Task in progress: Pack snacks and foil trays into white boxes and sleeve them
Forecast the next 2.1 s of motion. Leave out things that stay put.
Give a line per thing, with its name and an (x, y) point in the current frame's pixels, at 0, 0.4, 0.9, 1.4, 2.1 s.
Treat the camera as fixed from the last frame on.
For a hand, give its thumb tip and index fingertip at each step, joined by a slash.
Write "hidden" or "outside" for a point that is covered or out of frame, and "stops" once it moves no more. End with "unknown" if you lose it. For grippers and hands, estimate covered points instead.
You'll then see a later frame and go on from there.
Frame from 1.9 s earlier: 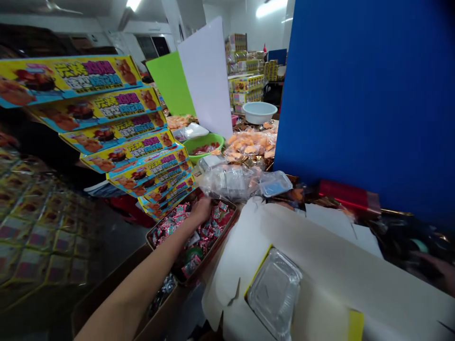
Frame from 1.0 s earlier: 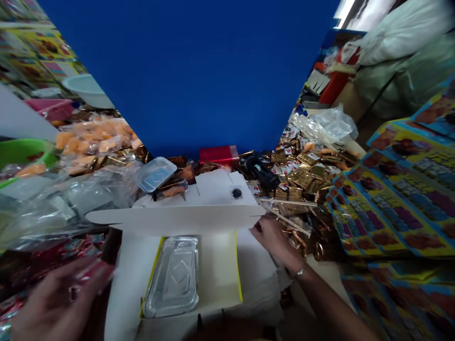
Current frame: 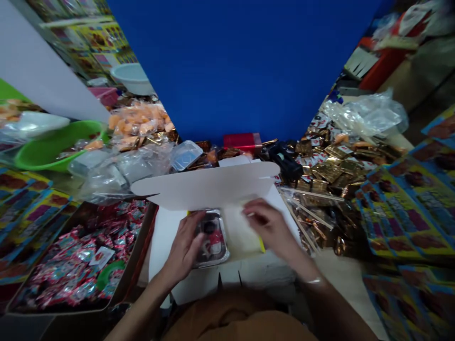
wooden stick in clear wrapper: (307, 212) (302, 208) (285, 208) (268, 215) (242, 226)
left hand: (202, 233)/(208, 213) (215, 241)/(215, 226) (290, 216)/(285, 219) unknown
right hand: (251, 217)/(244, 216) (311, 198)/(309, 199) (294, 208)/(287, 204) (306, 203)/(301, 201) (314, 195)/(306, 186)

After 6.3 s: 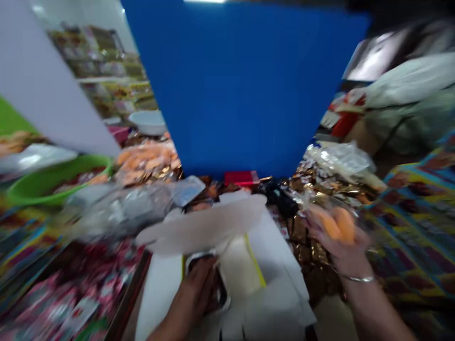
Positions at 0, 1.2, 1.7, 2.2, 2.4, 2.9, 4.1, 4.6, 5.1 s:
wooden stick in clear wrapper: (222, 254) hidden hidden (214, 269) stops
gold foil sachet: (211, 284) (203, 281) stops
pair of orange snacks in clear wrap: (336, 224) hidden hidden (237, 278) (237, 278) (237, 278) (240, 280) (244, 273) (248, 270)
single orange snack in clear wrap: hidden hidden (117, 180) (140, 321) (223, 300) (241, 286) (232, 285) (237, 278) (236, 280)
left hand: (216, 279)/(223, 263) (144, 257)/(146, 259) (126, 178)/(123, 179) (122, 333)/(124, 319) (217, 312)/(224, 296) (199, 281)/(200, 289) (211, 287)/(209, 295) (242, 301)/(235, 261) (253, 280)/(239, 258)

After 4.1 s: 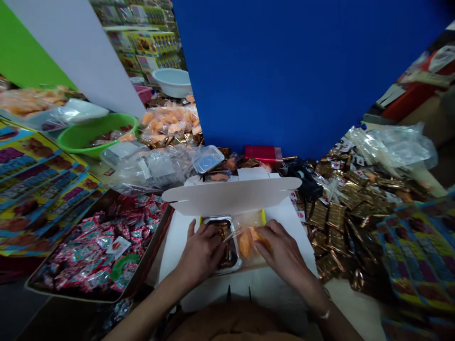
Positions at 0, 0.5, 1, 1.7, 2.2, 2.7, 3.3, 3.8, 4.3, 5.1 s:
yellow printed snack box with white interior: (233, 239) (233, 239) (235, 234) (235, 244) (236, 244) (238, 251) (240, 260) outside outside (249, 299)
pair of orange snacks in clear wrap: (250, 242) (255, 237) (258, 236) (258, 236) hidden hidden hidden hidden hidden hidden
left hand: (223, 242)/(221, 248) (251, 260)/(247, 226) (263, 245)/(251, 224) (195, 219)/(193, 222) (207, 242)/(206, 225) (204, 271)/(213, 240) (199, 272)/(202, 232) (245, 334)/(252, 271) (225, 308)/(231, 258) (212, 269)/(212, 240)
right hand: (257, 238)/(255, 235) (264, 231)/(261, 226) (271, 211)/(265, 200) (271, 239)/(269, 216) (267, 244)/(265, 217) (275, 264)/(265, 227) (277, 264)/(266, 234) (240, 252)/(228, 258) outside (297, 228)/(280, 239)

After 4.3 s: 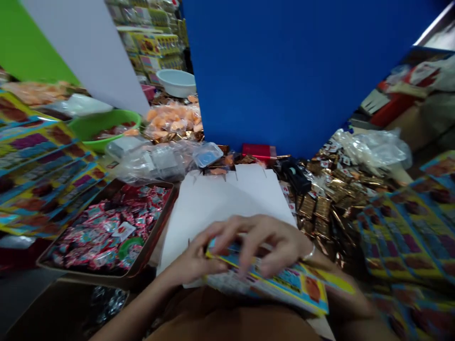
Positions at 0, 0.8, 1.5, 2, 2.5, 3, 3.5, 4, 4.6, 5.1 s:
yellow printed snack box with white interior: (270, 279) (240, 259) (238, 221) (242, 216) (241, 218) (237, 215) (236, 221) (242, 227) (220, 217) (187, 164)
left hand: (224, 268)/(229, 232) (213, 241)/(213, 222) (225, 216)/(231, 208) (234, 227)/(247, 206) (229, 227)/(243, 206) (234, 226)/(242, 221) (242, 221)/(237, 223) (231, 264)/(239, 228) (178, 218)/(180, 195) unknown
right hand: (261, 294)/(241, 289) (284, 205)/(270, 216) (260, 228)/(253, 223) (306, 174)/(304, 178) (308, 186)/(304, 189) (301, 203)/(296, 199) (250, 229)/(255, 224) (259, 233)/(261, 212) (260, 232)/(257, 219) unknown

